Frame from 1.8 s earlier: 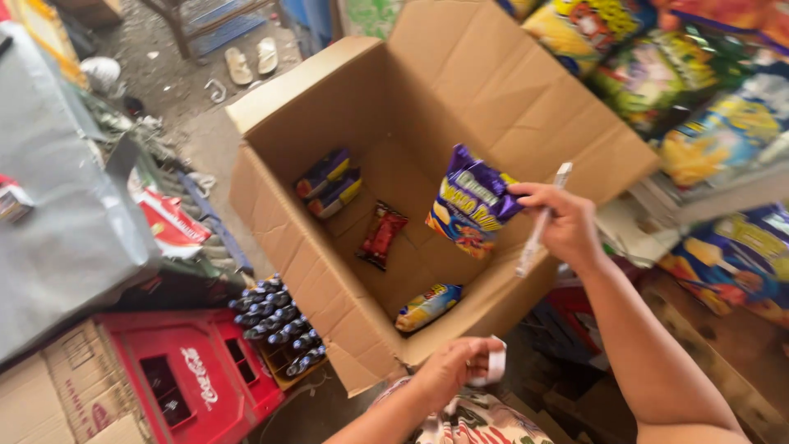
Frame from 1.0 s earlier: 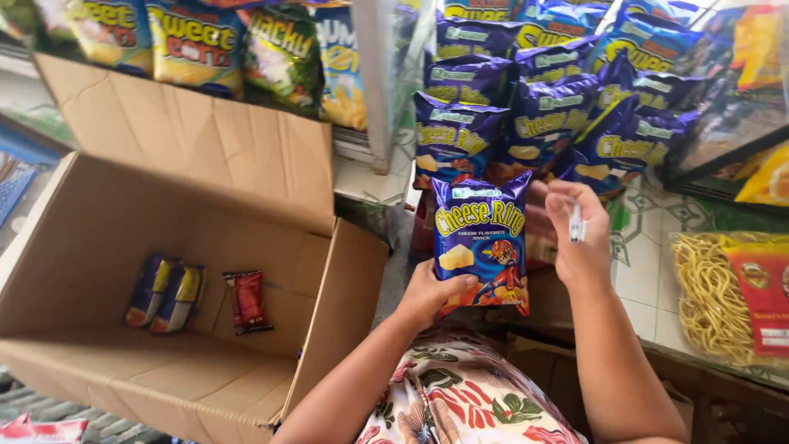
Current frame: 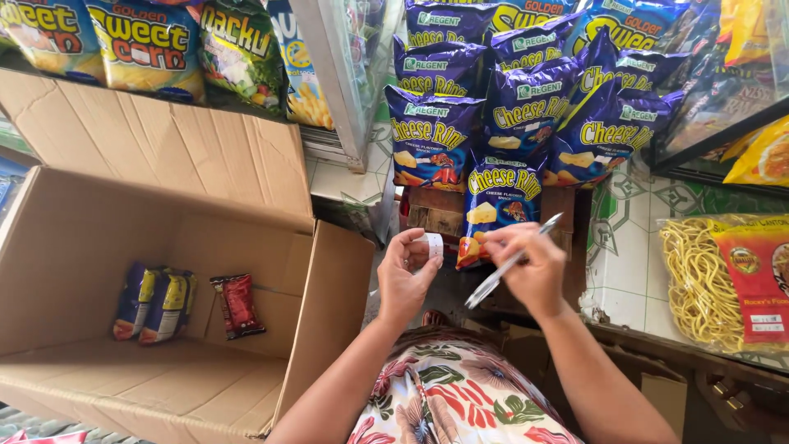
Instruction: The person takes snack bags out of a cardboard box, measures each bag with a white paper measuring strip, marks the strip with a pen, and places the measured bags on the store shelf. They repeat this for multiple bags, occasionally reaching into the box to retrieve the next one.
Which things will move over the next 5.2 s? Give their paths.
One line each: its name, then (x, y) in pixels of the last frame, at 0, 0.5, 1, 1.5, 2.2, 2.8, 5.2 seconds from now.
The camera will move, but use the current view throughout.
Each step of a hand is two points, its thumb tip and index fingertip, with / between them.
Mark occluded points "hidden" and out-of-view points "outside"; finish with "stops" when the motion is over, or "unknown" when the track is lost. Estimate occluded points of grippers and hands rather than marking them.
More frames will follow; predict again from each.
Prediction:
purple Cheese Ring snack bag: (501, 207) (501, 207) (501, 207) (498, 205) (530, 182) (514, 169) hidden
purple Cheese Ring snack bag: (168, 306) (168, 306) (168, 306) (168, 306) (168, 306) (168, 306) (157, 277)
clear ballpoint pen: (513, 260) (478, 277) (522, 226) (508, 241) (559, 237) (514, 221) (198, 262)
white paper strip: (433, 247) (444, 259) (470, 281) (471, 281) (471, 267) (449, 250) (413, 373)
left hand: (438, 259)/(420, 233) (447, 272)/(436, 242) (465, 288)/(471, 250) (465, 293)/(474, 233) (470, 282)/(461, 218) (447, 256)/(422, 191) (410, 375)/(419, 364)
right hand: (489, 241)/(505, 250) (452, 270)/(470, 274) (507, 201)/(517, 215) (505, 232)/(507, 230) (524, 212)/(566, 206) (483, 217)/(506, 189) (194, 260)/(191, 254)

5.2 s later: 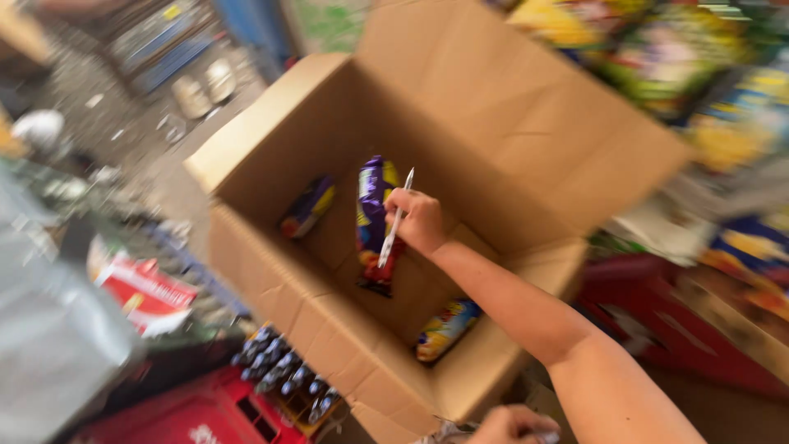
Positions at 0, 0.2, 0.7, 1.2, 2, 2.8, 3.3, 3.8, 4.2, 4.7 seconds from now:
purple Cheese Ring snack bag: (376, 220) (490, 263) outside outside outside outside outside outside outside outside
clear ballpoint pen: (396, 218) (562, 252) outside outside outside outside outside outside outside outside
white paper strip: (546, 435) (531, 419) (612, 424) (688, 426) outside outside outside outside outside outside
left hand: (548, 438)/(551, 428) (529, 407)/(543, 402) outside outside outside outside outside outside outside outside
right hand: (392, 213)/(396, 207) (542, 229)/(558, 226) outside outside outside outside outside outside outside outside

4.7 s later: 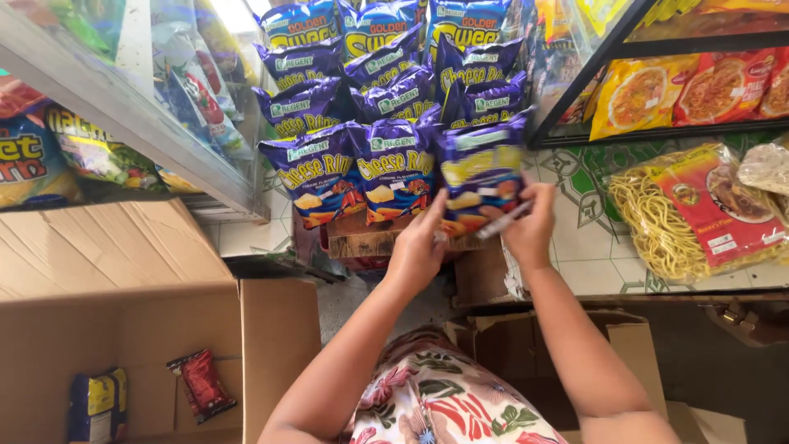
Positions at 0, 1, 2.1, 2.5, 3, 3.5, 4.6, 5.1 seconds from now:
purple Cheese Ring snack bag: (482, 175) (507, 179) stops
purple Cheese Ring snack bag: (97, 406) (97, 406) (97, 406) (146, 371) (165, 376) (125, 372) (613, 282) (660, 245)
clear ballpoint pen: (504, 220) (478, 242) (166, 373) (188, 348) (214, 320) (172, 341) (687, 240) (619, 290)
white paper strip: (440, 238) (390, 253) hidden hidden hidden hidden (428, 363) (463, 288)
left hand: (438, 247)/(444, 192) (397, 259)/(391, 244) unknown
right hand: (484, 216)/(528, 204) (454, 232)/(462, 221) (161, 370)/(140, 369) (188, 359)/(191, 358) (211, 328)/(205, 320) (168, 333)/(163, 337) (680, 217)/(693, 214) (590, 270)/(605, 273)

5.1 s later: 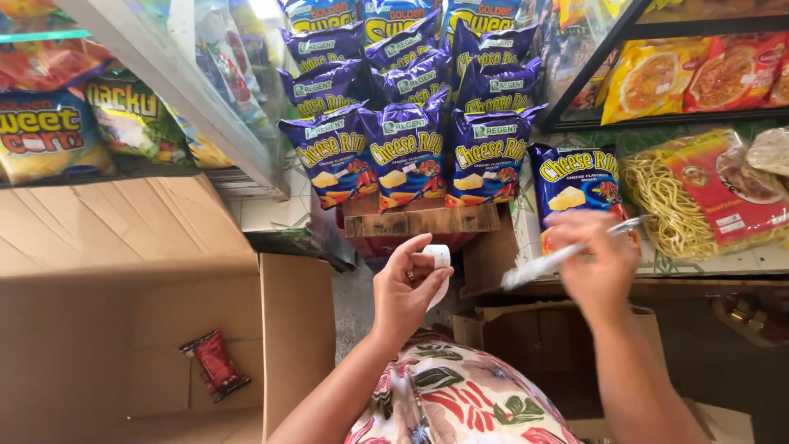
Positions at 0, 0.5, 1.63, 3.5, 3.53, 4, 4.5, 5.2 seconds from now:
purple Cheese Ring snack bag: (578, 191) (578, 191) (597, 198) outside outside outside hidden hidden
clear ballpoint pen: (570, 252) (499, 306) (638, 208) outside outside outside (273, 278) (337, 323)
white paper strip: (438, 258) (466, 275) (533, 272) hidden hidden (377, 291) (354, 336) (327, 392)
left hand: (447, 274)/(429, 239) (466, 290)/(455, 240) (528, 294)/(557, 263) unknown
right hand: (546, 235)/(557, 237) (479, 292)/(496, 295) (605, 205)/(642, 198) outside outside outside (254, 290)/(243, 271) (330, 318)/(323, 317)

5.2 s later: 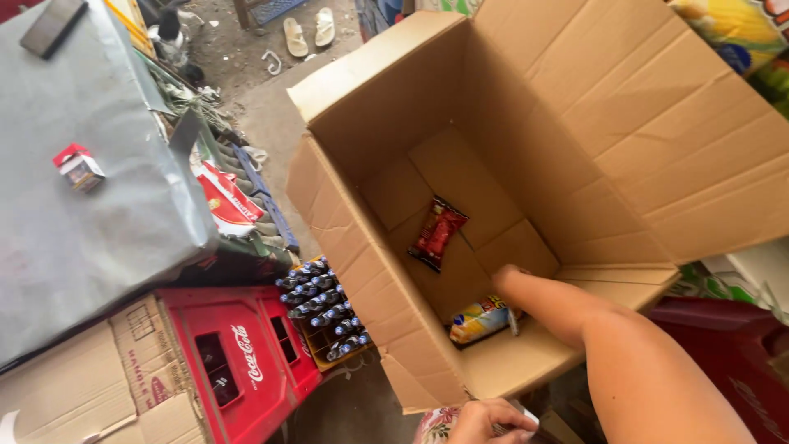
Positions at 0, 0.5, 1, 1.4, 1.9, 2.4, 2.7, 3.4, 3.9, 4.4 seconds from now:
blue and yellow Sweet Corn snack bag: (482, 321) (477, 308) (628, 312) outside outside outside outside hidden hidden hidden
clear ballpoint pen: (512, 318) (482, 303) (735, 350) outside outside outside outside outside outside outside
white paper strip: (528, 419) (523, 410) (540, 393) outside outside outside outside outside outside outside
left hand: (524, 438)/(528, 428) (518, 430)/(523, 421) (549, 421)/(548, 382) outside/(663, 414) outside outside outside outside outside outside
right hand: (514, 310)/(505, 298) (494, 289)/(493, 281) (653, 330)/(649, 334) outside outside outside outside outside outside outside

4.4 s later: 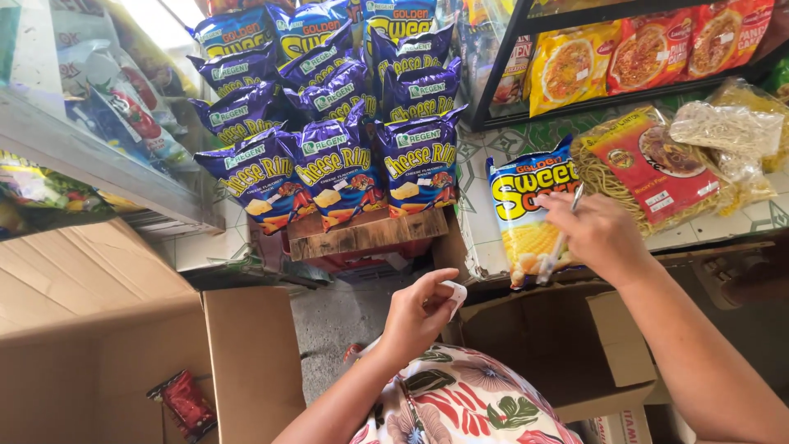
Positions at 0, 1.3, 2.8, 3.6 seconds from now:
blue and yellow Sweet Corn snack bag: (538, 212) (380, 1) outside hidden
clear ballpoint pen: (561, 234) (493, 50) hidden (220, 375)
white paper strip: (455, 294) (333, 282) (312, 311) outside
left hand: (456, 302)/(455, 272) (344, 297)/(333, 258) (325, 323)/(327, 298) outside
right hand: (559, 219)/(548, 215) (440, 47)/(479, 23) (362, 75)/(356, 84) (223, 387)/(188, 382)

